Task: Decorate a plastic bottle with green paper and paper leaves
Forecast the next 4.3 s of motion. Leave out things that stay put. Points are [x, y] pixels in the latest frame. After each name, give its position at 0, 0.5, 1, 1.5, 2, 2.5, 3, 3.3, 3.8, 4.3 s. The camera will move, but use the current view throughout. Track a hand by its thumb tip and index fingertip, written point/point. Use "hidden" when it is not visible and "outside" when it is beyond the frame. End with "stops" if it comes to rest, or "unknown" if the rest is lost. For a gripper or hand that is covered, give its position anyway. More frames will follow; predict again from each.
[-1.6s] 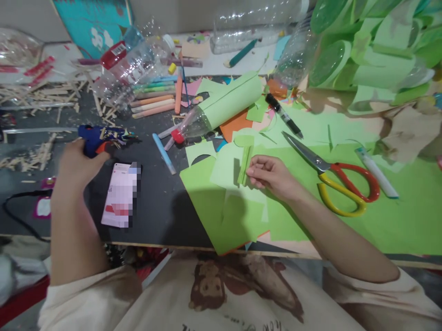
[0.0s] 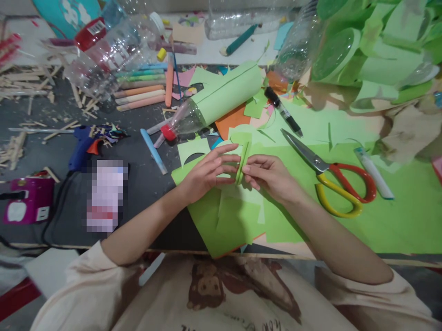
thin rolled green paper tube: [242, 163] [245, 161] [246, 161] [245, 165] [238, 168] [235, 171] [237, 169] [236, 169] [238, 168] [241, 171]
left hand: [224, 160]/[236, 147] [247, 185]/[237, 177] [245, 178]/[232, 176] [231, 169]/[226, 170] [233, 173]/[225, 163] [235, 175]/[227, 152] [232, 171]/[229, 170] [234, 171]/[228, 173] [231, 169]/[227, 170] [237, 175]/[224, 172]

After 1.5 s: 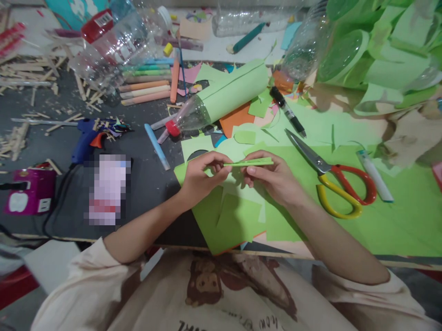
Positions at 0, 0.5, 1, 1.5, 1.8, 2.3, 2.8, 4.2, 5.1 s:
thin rolled green paper tube: [249, 163] [241, 165] [238, 169] [240, 166] [240, 167] [241, 166] [244, 169] [241, 166] [235, 163]
left hand: [234, 167]/[229, 168] [236, 171]/[229, 160] [238, 172]/[231, 149] [235, 168]/[231, 168] [238, 169]/[231, 171] [235, 166]/[230, 167] [241, 172]/[227, 170] [235, 167]/[218, 168] [230, 166]/[232, 164]
right hand: [243, 170]/[245, 163] [242, 169]/[248, 167] [238, 172]/[244, 172] [240, 171]/[245, 170] [241, 170]/[245, 172] [244, 169]/[247, 165] [240, 171]/[242, 172] [240, 168]/[243, 167] [244, 167]/[246, 165]

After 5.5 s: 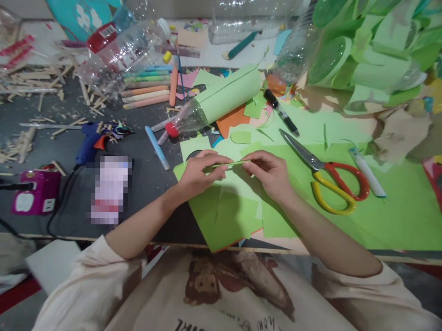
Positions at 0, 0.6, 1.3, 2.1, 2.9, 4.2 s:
thin rolled green paper tube: [230, 164] [232, 164] [230, 165] [221, 152] [222, 154] [232, 155]
small green paper rectangle: [234, 208] [234, 208] [234, 208] [234, 208] [233, 209] [209, 155]
left hand: [226, 165]/[232, 163] [228, 166]/[231, 166] [228, 167]/[227, 165] [214, 153]/[219, 150] [212, 154]/[209, 164] [196, 132]/[200, 129]
right hand: [240, 163]/[242, 165] [239, 168]/[238, 164] [240, 165]/[242, 165] [244, 162]/[246, 171] [226, 203]/[224, 196] [261, 149]/[262, 160]

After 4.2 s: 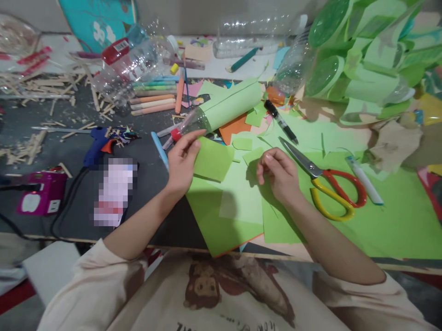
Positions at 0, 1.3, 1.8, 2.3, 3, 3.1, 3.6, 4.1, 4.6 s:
thin rolled green paper tube: [235, 161] [224, 146] [226, 142] [233, 141] [229, 155] stops
small green paper rectangle: [213, 160] [241, 197] [236, 166] [238, 162] [234, 166] [234, 177] [234, 182] [231, 189] [231, 185]
left hand: [202, 139]/[205, 135] [214, 150]/[212, 156] [221, 150]/[212, 153] [222, 153]/[210, 159] [220, 155]/[220, 158] [224, 163]/[225, 167] [230, 167]/[232, 165] [224, 172]/[236, 176] [229, 175]/[240, 175]
right hand: [263, 155]/[263, 166] [228, 190]/[234, 184] [253, 162]/[261, 170] [253, 163]/[260, 171] [254, 164]/[252, 165] [250, 167]/[250, 164] [244, 170]/[248, 170] [246, 170]/[241, 173] [238, 176]/[236, 176]

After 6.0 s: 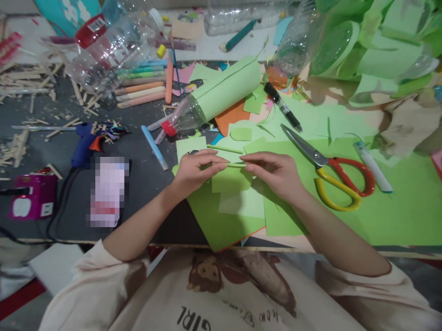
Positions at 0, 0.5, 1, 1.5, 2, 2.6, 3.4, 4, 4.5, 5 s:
left hand: [229, 165]/[227, 166] [227, 162]/[226, 163] [229, 164]/[230, 163] [235, 170]/[236, 170] [232, 167]/[234, 166] [230, 166]/[232, 163] [231, 167]/[231, 168] [231, 166]/[229, 171] [231, 164]/[229, 166] [229, 162]/[232, 157]
right hand: [240, 167]/[237, 165] [243, 162]/[241, 166] [238, 167]/[235, 170] [237, 171]/[234, 176] [238, 168]/[236, 168] [237, 168]/[236, 166] [237, 169]/[237, 168] [238, 170]/[237, 171] [239, 166]/[238, 168] [242, 163]/[238, 161]

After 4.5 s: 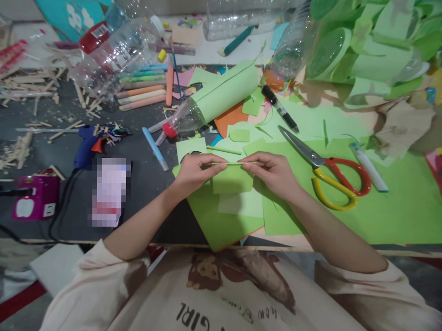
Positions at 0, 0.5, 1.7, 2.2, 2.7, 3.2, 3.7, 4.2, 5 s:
small green paper rectangle: [233, 178] [235, 177] [233, 177] [234, 179] [234, 179] [233, 177] [231, 179] [231, 183] [231, 188]
left hand: [230, 165]/[228, 166] [228, 162]/[231, 158] [229, 163]/[230, 159] [228, 165]/[232, 165] [229, 164]/[231, 165] [228, 165]/[230, 165] [227, 164]/[229, 166] [230, 170]/[230, 172] [231, 171]/[229, 176]

